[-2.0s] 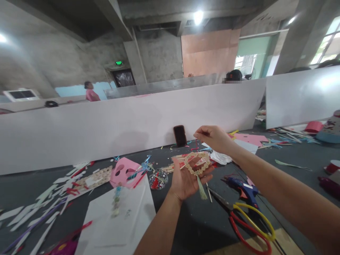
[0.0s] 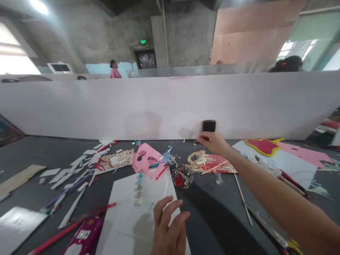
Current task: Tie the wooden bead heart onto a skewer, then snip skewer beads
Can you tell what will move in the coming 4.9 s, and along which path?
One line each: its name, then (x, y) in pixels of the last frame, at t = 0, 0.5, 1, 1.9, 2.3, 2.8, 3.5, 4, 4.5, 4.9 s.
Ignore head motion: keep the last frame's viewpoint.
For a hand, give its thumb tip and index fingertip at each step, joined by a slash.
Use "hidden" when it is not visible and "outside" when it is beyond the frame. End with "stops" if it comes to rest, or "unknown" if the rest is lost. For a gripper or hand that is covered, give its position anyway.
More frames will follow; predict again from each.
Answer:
wooden bead heart with tassel: (197, 157) (182, 146) (183, 139) (255, 165) (273, 173) (265, 169) (264, 161) (256, 154) (237, 153) (230, 157)
left hand: (175, 218)/(187, 214) (173, 214)/(185, 214) (179, 218)/(188, 216) (227, 188)/(223, 175) (219, 183)/(221, 180) (205, 170)/(202, 158) (225, 176)/(218, 156) (236, 159)/(226, 146) (246, 141)/(241, 138) (236, 139)/(230, 139)
right hand: (198, 138)/(199, 142) (185, 133)/(186, 135) (185, 125)/(186, 128) (266, 138)/(263, 142) (278, 151)/(275, 155) (272, 148)/(269, 154) (273, 137)/(271, 144) (264, 135)/(261, 139) (239, 135)/(236, 140) (243, 134)/(236, 137)

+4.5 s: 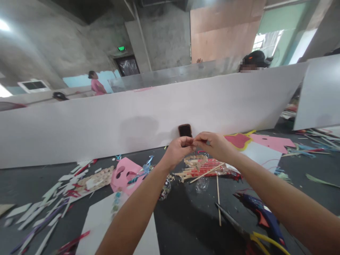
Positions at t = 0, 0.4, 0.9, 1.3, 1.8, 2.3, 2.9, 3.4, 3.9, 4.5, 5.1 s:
wooden bead heart with tassel: (195, 160) (190, 165) (190, 166) (196, 167) (192, 174) (192, 175) (191, 175) (193, 176) (198, 179) (205, 183) (210, 189)
left hand: (201, 147)/(200, 143) (192, 146)/(190, 146) (195, 150)/(193, 151) (196, 156)/(196, 155) (193, 155)/(193, 157) (193, 158)/(192, 161) (193, 158)/(195, 159) (195, 158)/(196, 160) (198, 159)/(199, 162) (207, 160)/(207, 164) (211, 166)/(211, 171)
right hand: (195, 142)/(195, 146) (200, 140)/(197, 142) (193, 147)/(192, 149) (195, 147)/(196, 152) (197, 152)/(196, 154) (197, 156)/(196, 159) (196, 158)/(195, 161) (200, 160)/(198, 164) (202, 156)/(200, 159) (211, 159)/(208, 161) (218, 156)/(217, 159)

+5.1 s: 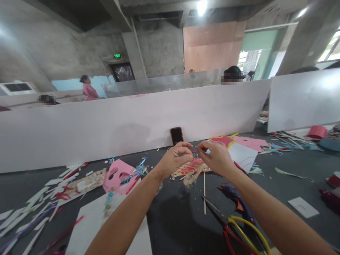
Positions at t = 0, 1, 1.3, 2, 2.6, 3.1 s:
wooden bead heart with tassel: (192, 176) (185, 173) (180, 171) (184, 167) (187, 169) (190, 169)
wooden skewer: (192, 168) (192, 168) (192, 168) (205, 164) (211, 166) (209, 164)
left hand: (193, 157)/(193, 161) (186, 157)/(185, 159) (180, 154)/(180, 156) (183, 148)/(182, 153) (188, 149)/(187, 153) (190, 148)/(188, 144)
right hand: (200, 150)/(199, 153) (212, 171)/(203, 167) (207, 163)/(206, 165) (223, 176)/(219, 174) (231, 181)/(225, 178) (230, 184)/(224, 181)

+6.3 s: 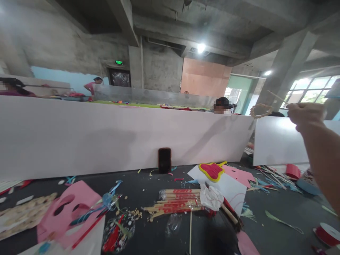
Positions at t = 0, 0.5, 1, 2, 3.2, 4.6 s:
wooden bead heart with tassel: (261, 110) (247, 122) (225, 141) (219, 181) outside outside
wooden skewer: (280, 99) (280, 113) (280, 138) (256, 168) (209, 231) (180, 231)

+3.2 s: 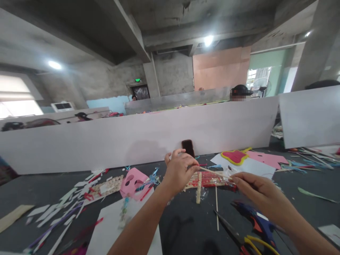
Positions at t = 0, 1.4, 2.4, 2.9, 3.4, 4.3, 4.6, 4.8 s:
wooden bead heart with tassel: (199, 188) (183, 196) (186, 201) (187, 201) (188, 200) (180, 196) (186, 206) (186, 210)
wooden skewer: (217, 174) (202, 183) (196, 186) (198, 188) (200, 191) (206, 186) (218, 214) (213, 219)
blue hot glue gun: (257, 218) (257, 218) (251, 212) (263, 206) (295, 217) (251, 194) stops
red and yellow scissors: (244, 239) (244, 239) (244, 239) (244, 239) (244, 239) (250, 226) (238, 215) (229, 207)
left hand: (199, 165)/(199, 167) (178, 179)/(178, 182) (178, 185)/(176, 184) unknown
right hand: (232, 178)/(228, 183) (267, 208)/(267, 212) (255, 228)/(271, 244) (273, 231)/(285, 238) (314, 244)/outside (249, 233)/(245, 223) unknown

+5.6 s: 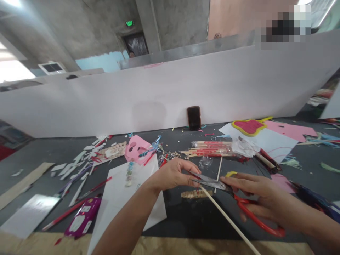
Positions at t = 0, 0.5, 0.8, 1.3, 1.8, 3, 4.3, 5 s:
wooden bead heart with tassel: (196, 193) (198, 192) (198, 194) (194, 190) (197, 194) (202, 181) (191, 187) (194, 182)
wooden skewer: (227, 218) (226, 216) (229, 214) (233, 213) (233, 213) (223, 193) (213, 197) (212, 194)
red and yellow scissors: (237, 195) (236, 194) (241, 198) (237, 193) (237, 190) (236, 181) (230, 179) (230, 181)
left hand: (204, 186)/(201, 184) (203, 187)/(202, 185) (204, 184)/(202, 183) (202, 179)/(200, 178) (205, 182)/(203, 180) (200, 168)/(200, 162) (201, 175)/(200, 170) (203, 178)/(200, 171)
right hand: (237, 201)/(219, 179) (238, 197)/(221, 181) (234, 197)/(220, 181) (235, 211)/(219, 174) (234, 191)/(218, 173) (219, 188)/(216, 179) (225, 183)/(213, 168) (225, 189)/(216, 170)

